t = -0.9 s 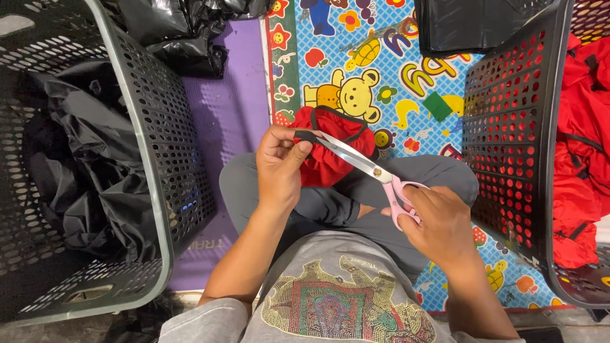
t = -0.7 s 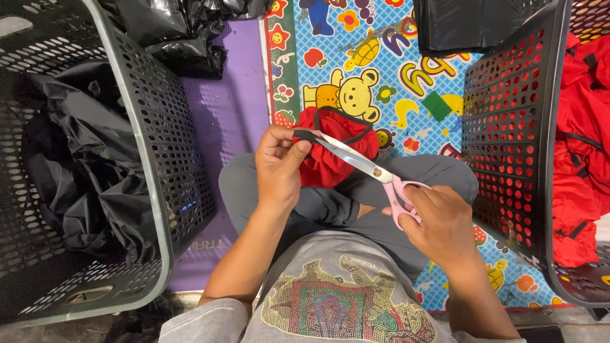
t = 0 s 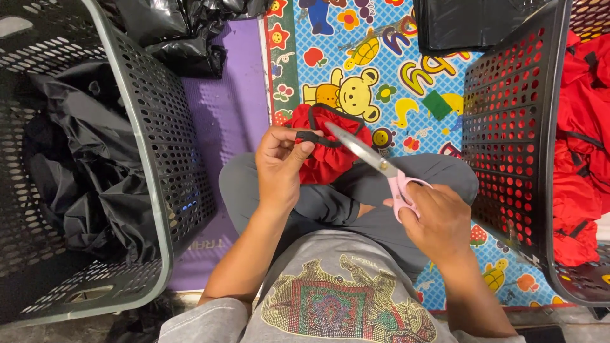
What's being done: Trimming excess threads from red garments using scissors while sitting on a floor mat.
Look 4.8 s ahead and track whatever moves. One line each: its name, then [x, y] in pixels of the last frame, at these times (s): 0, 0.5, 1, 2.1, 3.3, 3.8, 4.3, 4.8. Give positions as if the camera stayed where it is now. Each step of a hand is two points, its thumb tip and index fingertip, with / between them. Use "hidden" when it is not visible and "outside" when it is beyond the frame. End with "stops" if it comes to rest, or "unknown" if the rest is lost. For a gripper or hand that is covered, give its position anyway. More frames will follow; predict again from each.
pink-handled scissors: [382, 165] [367, 167] [370, 170] [352, 133] [396, 102] [372, 162] [371, 171] [371, 173]
red garment with black trim: [330, 146] [344, 166] [346, 162] [337, 163] [337, 166] [342, 167] stops
left hand: [313, 139]/[304, 137] [312, 145]/[311, 139] [312, 148]/[308, 145] [334, 161]/[326, 156] [336, 151]/[324, 149] [318, 137]/[311, 137] [319, 143]/[315, 140] [318, 145]/[314, 141]
right hand: [404, 199]/[406, 187] [388, 200]/[391, 183] [392, 200]/[397, 185] [352, 156]/[363, 150] [354, 145]/[364, 139] [382, 206]/[390, 187] [394, 209]/[390, 191] [393, 206]/[391, 191]

